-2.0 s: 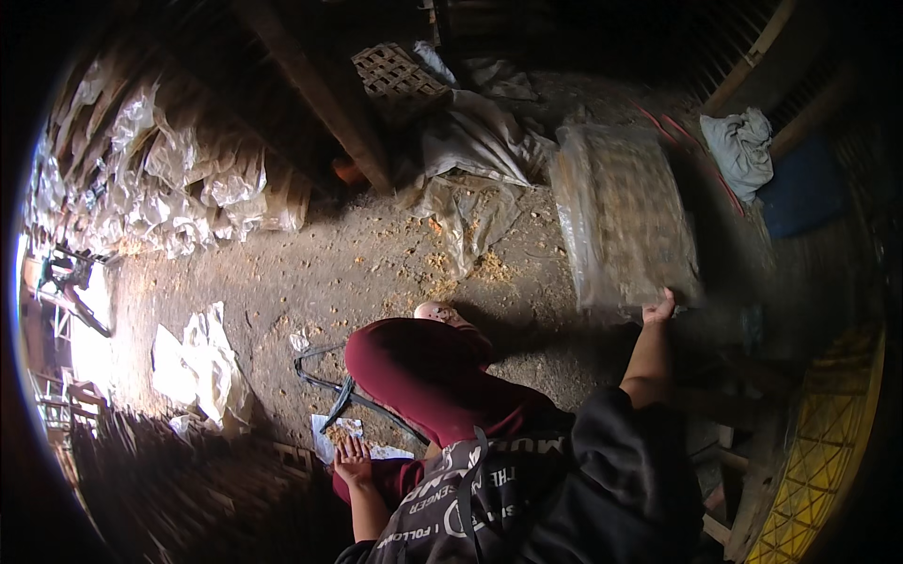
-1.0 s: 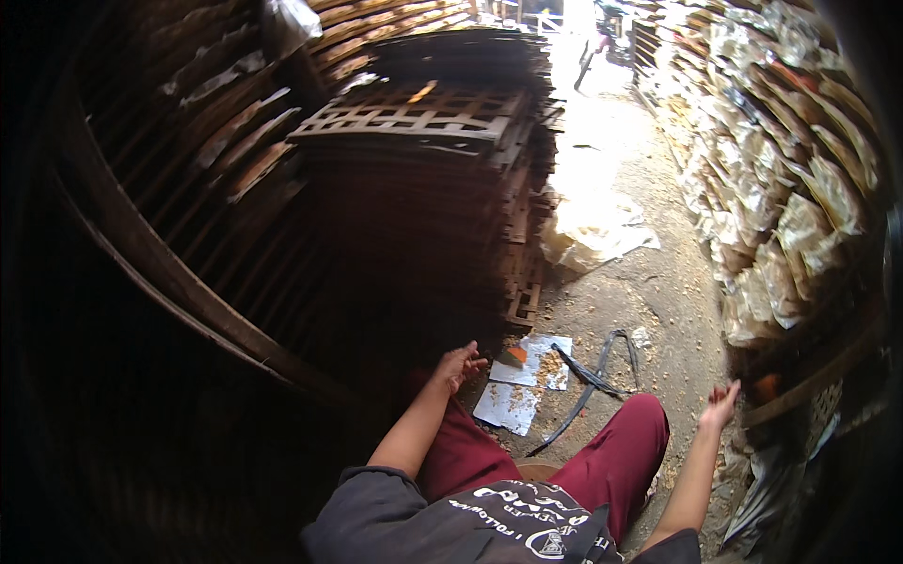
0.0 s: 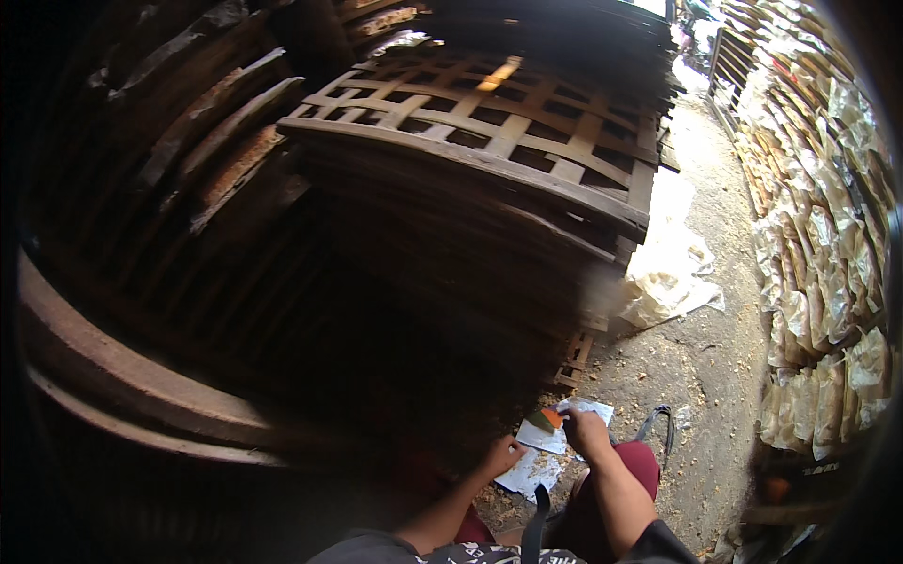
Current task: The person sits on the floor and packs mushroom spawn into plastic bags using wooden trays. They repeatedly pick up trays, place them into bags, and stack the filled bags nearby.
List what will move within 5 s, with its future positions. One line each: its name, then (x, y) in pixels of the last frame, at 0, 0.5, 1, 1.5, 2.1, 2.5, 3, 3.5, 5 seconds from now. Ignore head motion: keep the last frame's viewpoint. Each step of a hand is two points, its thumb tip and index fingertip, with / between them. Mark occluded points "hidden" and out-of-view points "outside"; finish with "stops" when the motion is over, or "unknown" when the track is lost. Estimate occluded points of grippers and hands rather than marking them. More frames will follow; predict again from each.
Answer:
left hand: (528, 449)/(518, 447) (457, 453)/(447, 445) (448, 492)/(438, 484) outside unknown
right hand: (565, 420)/(564, 416) (626, 331)/(637, 315) (638, 390)/(607, 375) (544, 467)/(535, 446) outside outside outside outside outside

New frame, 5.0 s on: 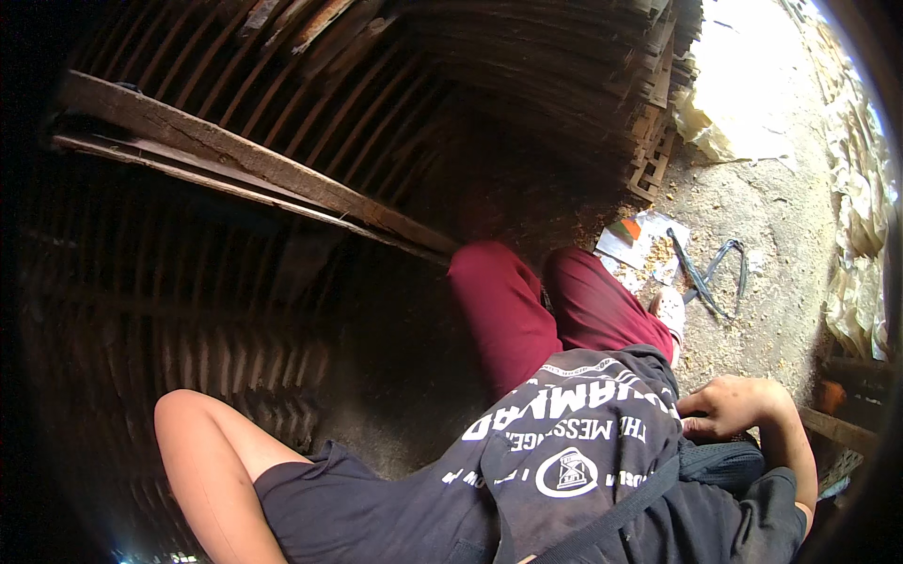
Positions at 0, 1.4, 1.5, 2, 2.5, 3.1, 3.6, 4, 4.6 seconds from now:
wooden lattice tray: outside outside outside outside outside outside (805, 221) (764, 283) (772, 250)
right hand: (679, 434)/(673, 423) (691, 409)/(685, 400) (704, 352)/(700, 340) outside outside unknown

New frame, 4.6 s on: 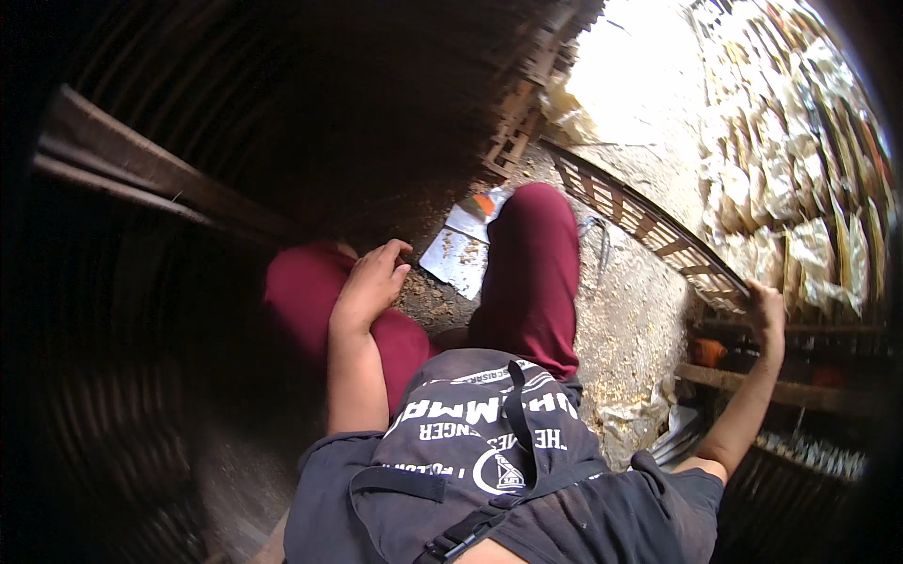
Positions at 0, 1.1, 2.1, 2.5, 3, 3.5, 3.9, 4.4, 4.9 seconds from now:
wooden lattice tray: (649, 228) (370, 193) (389, 213) stops
left hand: (406, 267)/(406, 250) (359, 314)/(348, 297) (411, 264)/(403, 281) (580, 436)/(623, 351) (498, 299)/(479, 270) (625, 513)/(681, 469) (711, 499)/(792, 395) (576, 209)/(584, 184) (516, 208)/(516, 202)
right hand: (741, 296)/(741, 284) (432, 173)/(428, 163) (469, 269)/(464, 265) (482, 274)/(482, 268) (493, 218)/(467, 215) (557, 216)/(542, 196) (706, 251)/(707, 224) (629, 183)/(627, 175) (570, 116)/(573, 112)

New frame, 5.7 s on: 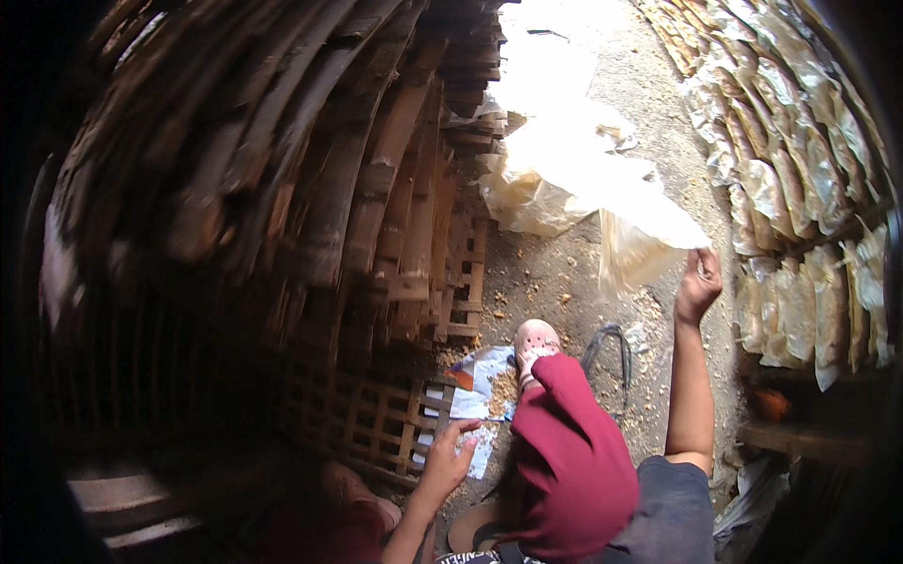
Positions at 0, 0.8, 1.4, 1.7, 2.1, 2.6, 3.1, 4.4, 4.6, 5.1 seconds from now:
translucent plastic bag: (638, 233) (700, 524) outside (386, 562) (360, 529) (296, 465) (332, 427) (346, 412) stops
left hand: (475, 438)/(476, 422) (491, 550)/(481, 518) (385, 475)/(363, 457) (316, 487)/(317, 480) (305, 477)/(306, 471) (236, 415)/(238, 404) (322, 450)/(321, 446) (309, 437)/(317, 434) (317, 434)/(325, 432) (316, 420)/(303, 406)
right hand: (690, 249)/(690, 243) (745, 356)/(712, 346) (298, 536)/(247, 535) (321, 478)/(270, 477) (321, 461)/(255, 422) (299, 414)/(281, 419) (423, 461)/(413, 457) (440, 449)/(444, 454) (438, 447)/(441, 453) (458, 444)/(465, 443)

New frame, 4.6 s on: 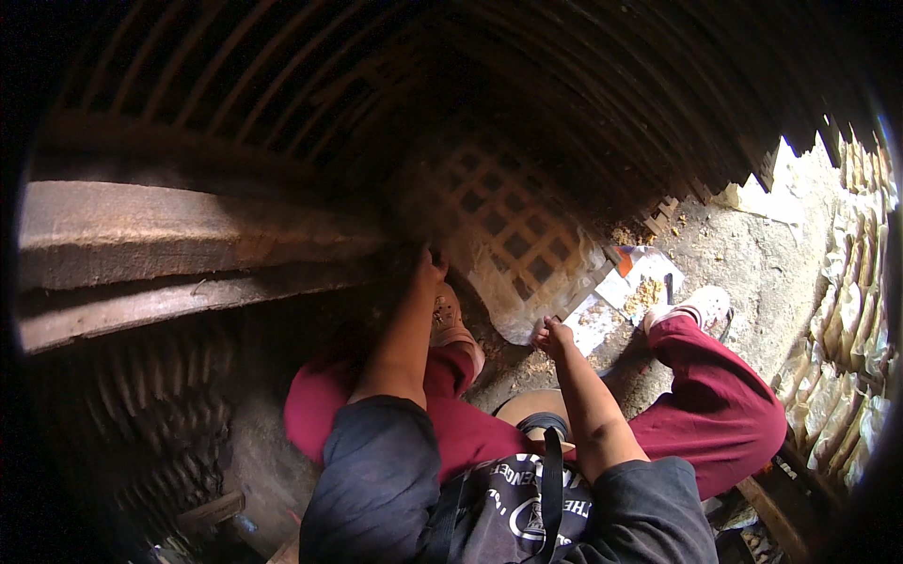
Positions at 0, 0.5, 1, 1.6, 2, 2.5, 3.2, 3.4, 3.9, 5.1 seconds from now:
wooden lattice tray: (505, 223) (505, 223) (496, 233) (499, 242) (507, 245) (567, 269) (699, 411) (717, 435) (681, 476) (627, 497)
translucent plastic bag: (505, 228) (509, 232) (498, 234) (503, 240) (514, 244) (597, 291) (733, 478) (740, 518) outside (635, 539)
left hand: (424, 239)/(430, 241) (456, 221)/(445, 200) (425, 237)/(416, 229) (426, 233)/(420, 235) (432, 225)/(432, 228) (476, 234)/(481, 237) (721, 348)/(724, 338) (777, 414)/(774, 409) (765, 493)/(764, 489) (735, 524)/(736, 508)
right hand: (545, 314)/(544, 321) (557, 321)/(561, 324) (543, 318)/(547, 324) (556, 311)/(568, 325) (580, 307)/(572, 326) (678, 375)/(664, 372) outside/(729, 555) outside outside outside

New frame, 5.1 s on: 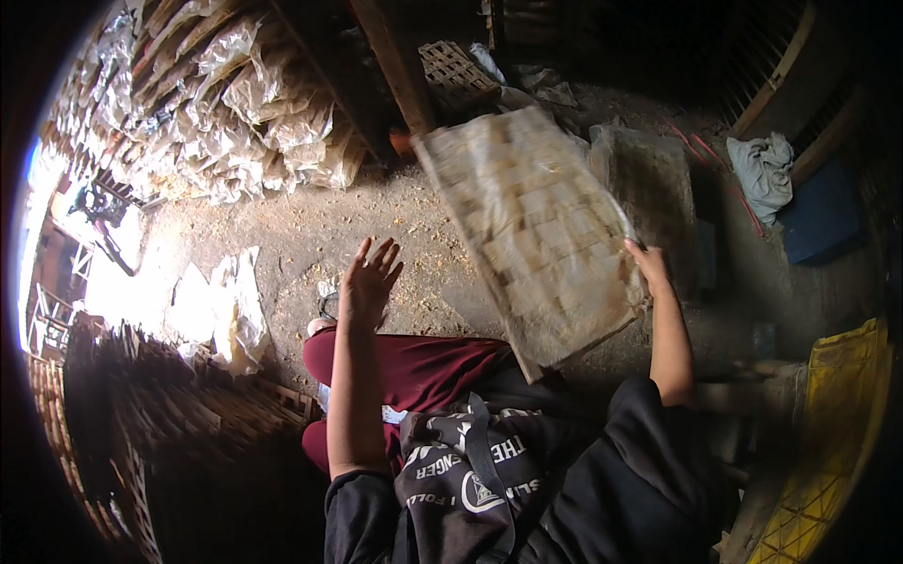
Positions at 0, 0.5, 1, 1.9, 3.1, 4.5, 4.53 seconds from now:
wooden lattice tray: (533, 237) (652, 209) (653, 214) hidden hidden hidden hidden
translucent plastic bag: (533, 230) (648, 207) (650, 212) hidden hidden hidden hidden
translucent plastic bag: hidden hidden hidden (243, 331) (243, 331) (356, 276) (357, 275)
left hand: (356, 254)/(369, 238) (264, 347)/(268, 324) (239, 412)/(237, 397) (246, 467)/(247, 466) (325, 522)/(320, 522) (139, 480)/(155, 490) (137, 479)/(153, 490)
right hand: (626, 242)/(632, 246) (703, 248)/(712, 260) (704, 249)/(718, 266) (457, 203)/(448, 197) (283, 360)/(276, 356) (342, 213)/(333, 201) (344, 212)/(337, 200)

